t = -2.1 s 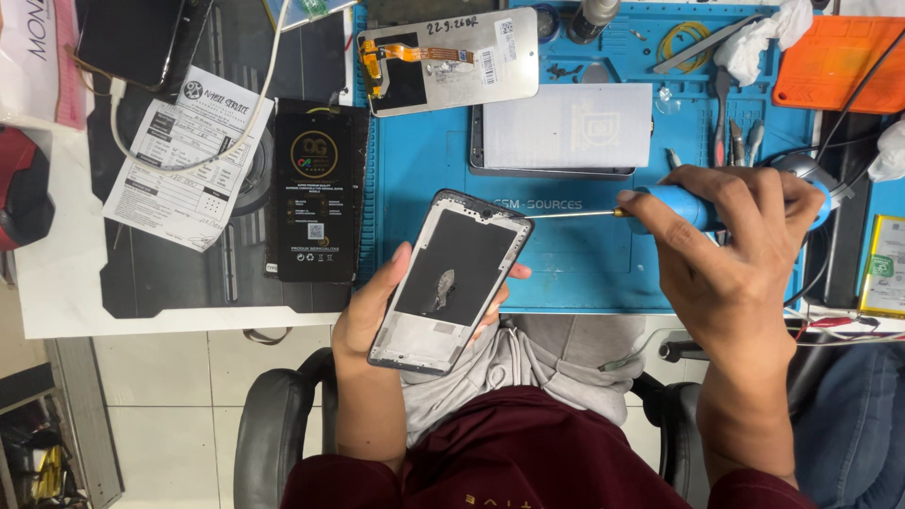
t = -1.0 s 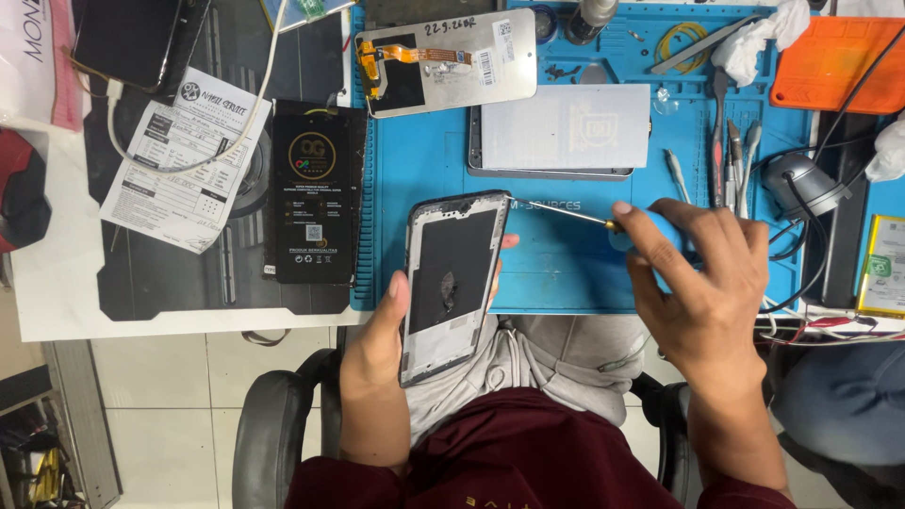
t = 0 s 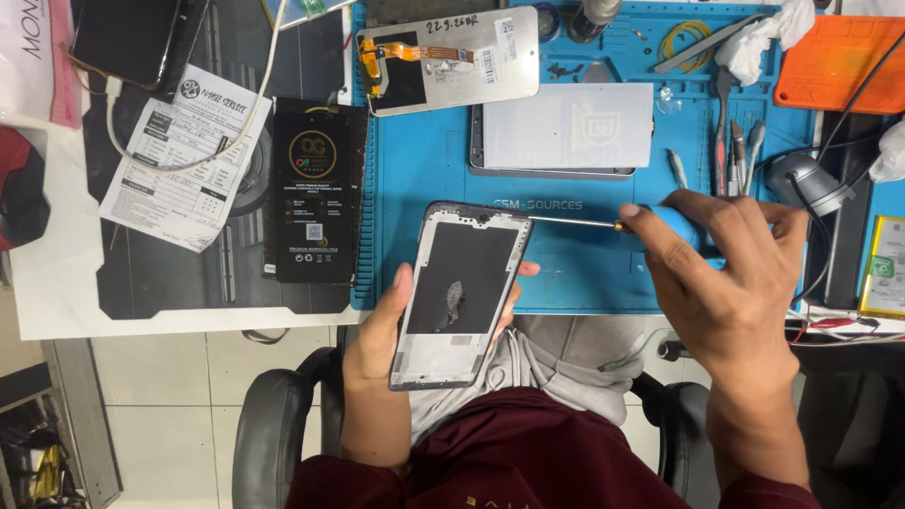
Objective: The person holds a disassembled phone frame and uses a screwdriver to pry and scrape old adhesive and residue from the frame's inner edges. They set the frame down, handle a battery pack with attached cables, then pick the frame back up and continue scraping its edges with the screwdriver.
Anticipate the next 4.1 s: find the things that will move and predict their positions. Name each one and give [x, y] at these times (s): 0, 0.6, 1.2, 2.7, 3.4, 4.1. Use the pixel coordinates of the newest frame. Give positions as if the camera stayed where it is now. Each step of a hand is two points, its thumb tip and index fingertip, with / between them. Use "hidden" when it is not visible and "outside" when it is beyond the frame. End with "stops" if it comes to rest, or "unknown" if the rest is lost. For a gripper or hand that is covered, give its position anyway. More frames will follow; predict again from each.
disassembled phone frame: [460, 296] [467, 300] [470, 300] [488, 335] [474, 337] [475, 338]
blue electric screwdriver: [670, 229] [654, 230] [648, 230] [680, 255] [703, 242] [704, 231]
left hand: [397, 263]/[500, 243] [411, 267]/[514, 250] [413, 268]/[520, 254] [452, 289]/[539, 312] [453, 298]/[500, 326] [461, 292]/[539, 319]
right hand: [656, 229]/[629, 208] [632, 227]/[612, 205] [634, 229]/[606, 204] [657, 259]/[634, 252] [705, 252]/[644, 232] [674, 242]/[649, 229]

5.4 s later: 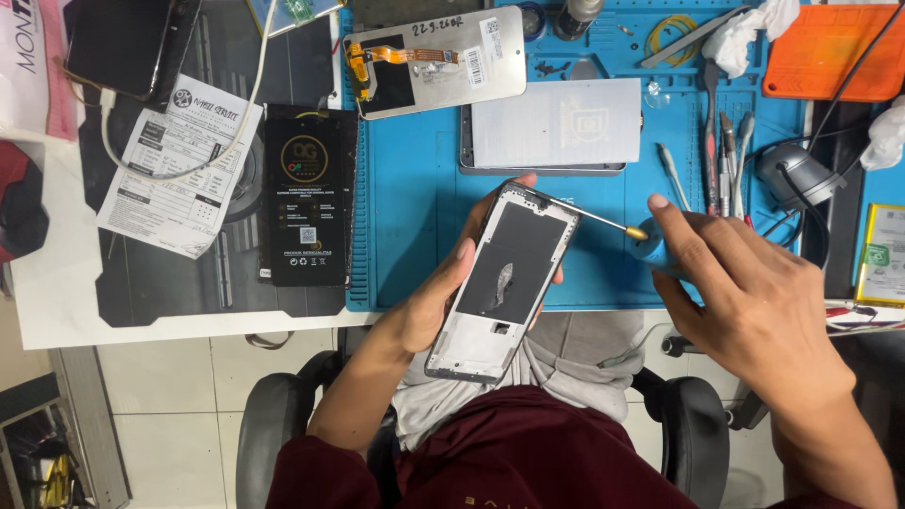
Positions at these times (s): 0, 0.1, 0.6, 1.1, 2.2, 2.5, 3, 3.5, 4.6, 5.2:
disassembled phone frame: [502, 284] [499, 286] [470, 314] [449, 339] [450, 357] [449, 356] [465, 342] [488, 232] [436, 143] [454, 143]
blue electric screwdriver: [653, 245] [652, 245] [650, 253] [690, 234] [700, 226] [692, 230] [647, 263] [685, 239] [592, 288] [597, 291]
left hand: [461, 232]/[527, 177] [460, 238]/[523, 183] [455, 260]/[533, 231] [463, 293]/[547, 290] [484, 309]/[557, 321] [484, 306]/[556, 314] [485, 258]/[570, 274] [347, 207]/[475, 152] [368, 181]/[483, 134] [380, 160]/[500, 129]
right hand: [665, 269]/[656, 195] [664, 268]/[654, 193] [670, 272]/[643, 208] [692, 238]/[648, 204] [689, 238]/[627, 216] [689, 247]/[624, 222] [617, 310]/[643, 210] [618, 243]/[648, 222] [585, 307]/[617, 244] [591, 310]/[619, 247]

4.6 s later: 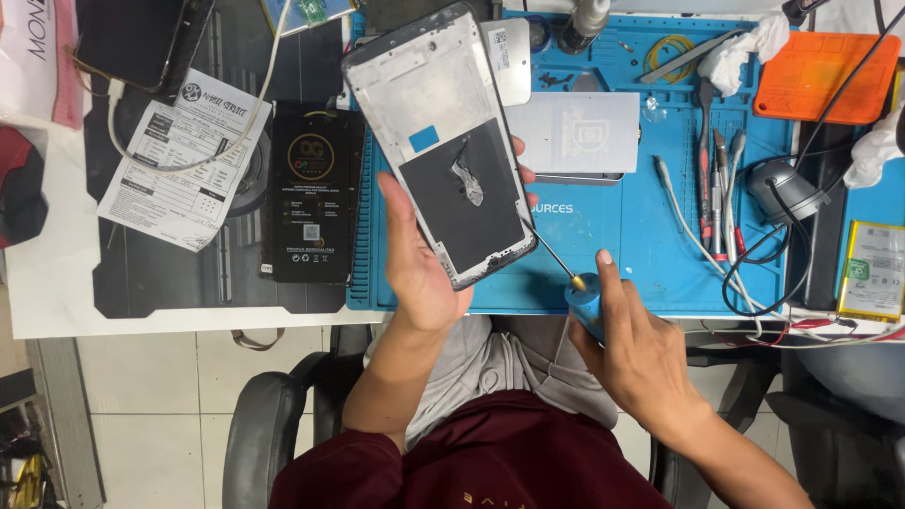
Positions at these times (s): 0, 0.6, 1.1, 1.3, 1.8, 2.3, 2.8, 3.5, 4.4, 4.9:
disassembled phone frame: [441, 147] [460, 147] [460, 147] [460, 148] [511, 209] [479, 219] stops
blue electric screwdriver: [585, 296] [590, 299] [590, 299] [589, 296] [620, 303] [621, 304] [612, 325] [618, 387] [643, 354] [641, 341]
left hand: [372, 181]/[485, 140] [385, 161]/[503, 136] [389, 161]/[501, 128] [388, 157]/[502, 130] [466, 218]/[507, 187] [480, 217]/[434, 172] [535, 305]/[548, 260] [509, 364]/[519, 330] [527, 338]/[564, 306] [520, 312]/[521, 291]
right hand: [578, 314]/[611, 253] [583, 318]/[613, 256] [586, 321]/[613, 256] [586, 314]/[612, 253] [598, 333]/[623, 261] [603, 332]/[623, 264] [607, 355]/[603, 283] [634, 412]/[628, 347] [643, 393]/[642, 308] [657, 388]/[645, 295]

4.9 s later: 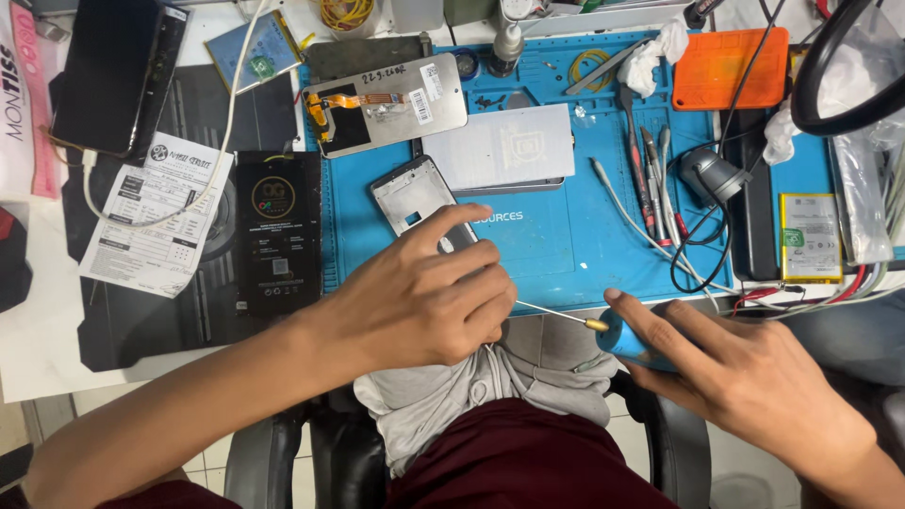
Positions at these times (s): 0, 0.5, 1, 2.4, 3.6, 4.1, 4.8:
disassembled phone frame: [430, 223] [430, 223] [430, 223] [454, 241] [365, 215] [373, 216] [374, 217]
blue electric screwdriver: [617, 332] [677, 325] [595, 320] [526, 237] [554, 314] [566, 309] [566, 310]
left hand: [492, 318]/[488, 297] [370, 184]/[357, 204] [488, 104]/[506, 97] [417, 223]/[382, 178] [323, 263]/[380, 172] [334, 252]/[398, 174] [334, 242]/[410, 175]
right hand: [639, 376]/[612, 288] [662, 362]/[666, 274] [597, 356]/[587, 273] [492, 267]/[509, 212] [549, 341]/[551, 266] [567, 338]/[565, 263] [570, 340]/[565, 268]

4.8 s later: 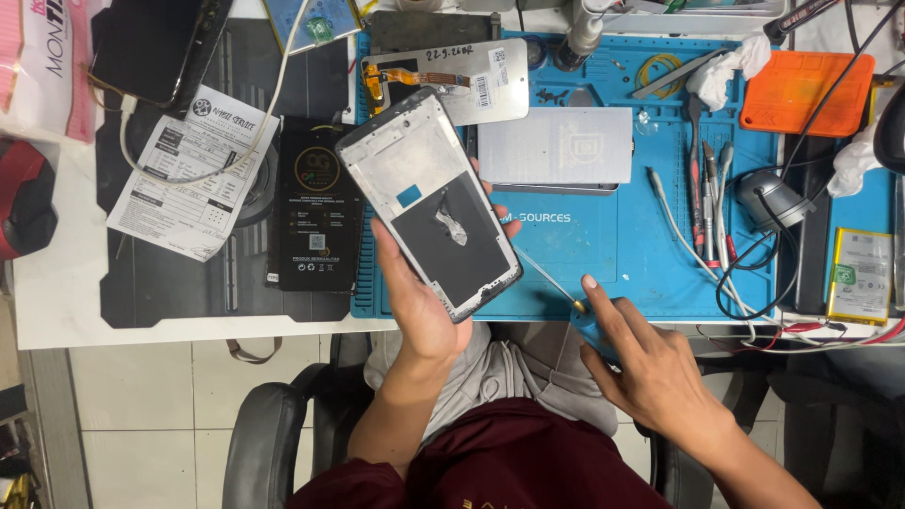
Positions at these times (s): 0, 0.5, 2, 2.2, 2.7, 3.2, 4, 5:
disassembled phone frame: [428, 205] [428, 207] [446, 200] [448, 202] [462, 222] [445, 221] [415, 229] [439, 238]
blue electric screwdriver: [587, 318] [589, 326] [588, 324] [588, 321] [591, 308] [587, 316] [607, 318] [595, 303]
left hand: [368, 223]/[452, 163] [366, 232]/[447, 162] [386, 211]/[479, 168] [387, 211]/[481, 167] [397, 229]/[488, 186] [382, 243]/[454, 176] [353, 272]/[412, 189] [380, 269]/[445, 194]
right hand: [586, 349]/[593, 276] [586, 353]/[588, 286] [588, 352]/[588, 282] [588, 348]/[588, 278] [589, 336]/[593, 262] [582, 341]/[590, 273] [589, 332]/[614, 270] [584, 320]/[600, 255]

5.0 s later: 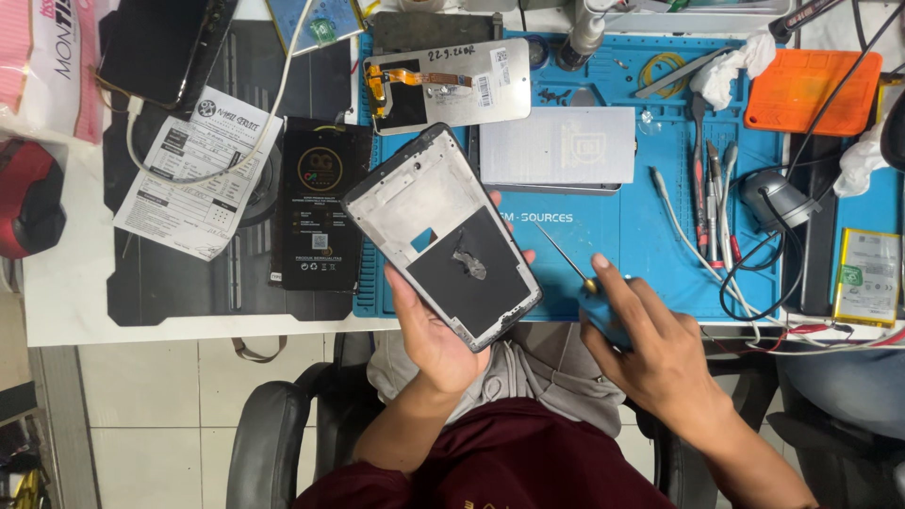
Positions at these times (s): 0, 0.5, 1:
disassembled phone frame: [441, 238] [464, 244] [472, 247]
left hand: [383, 268]/[447, 194] [401, 272]/[476, 216] [412, 275]/[504, 232]
right hand: [587, 320]/[603, 255] [583, 317]/[596, 248] [585, 301]/[598, 235]

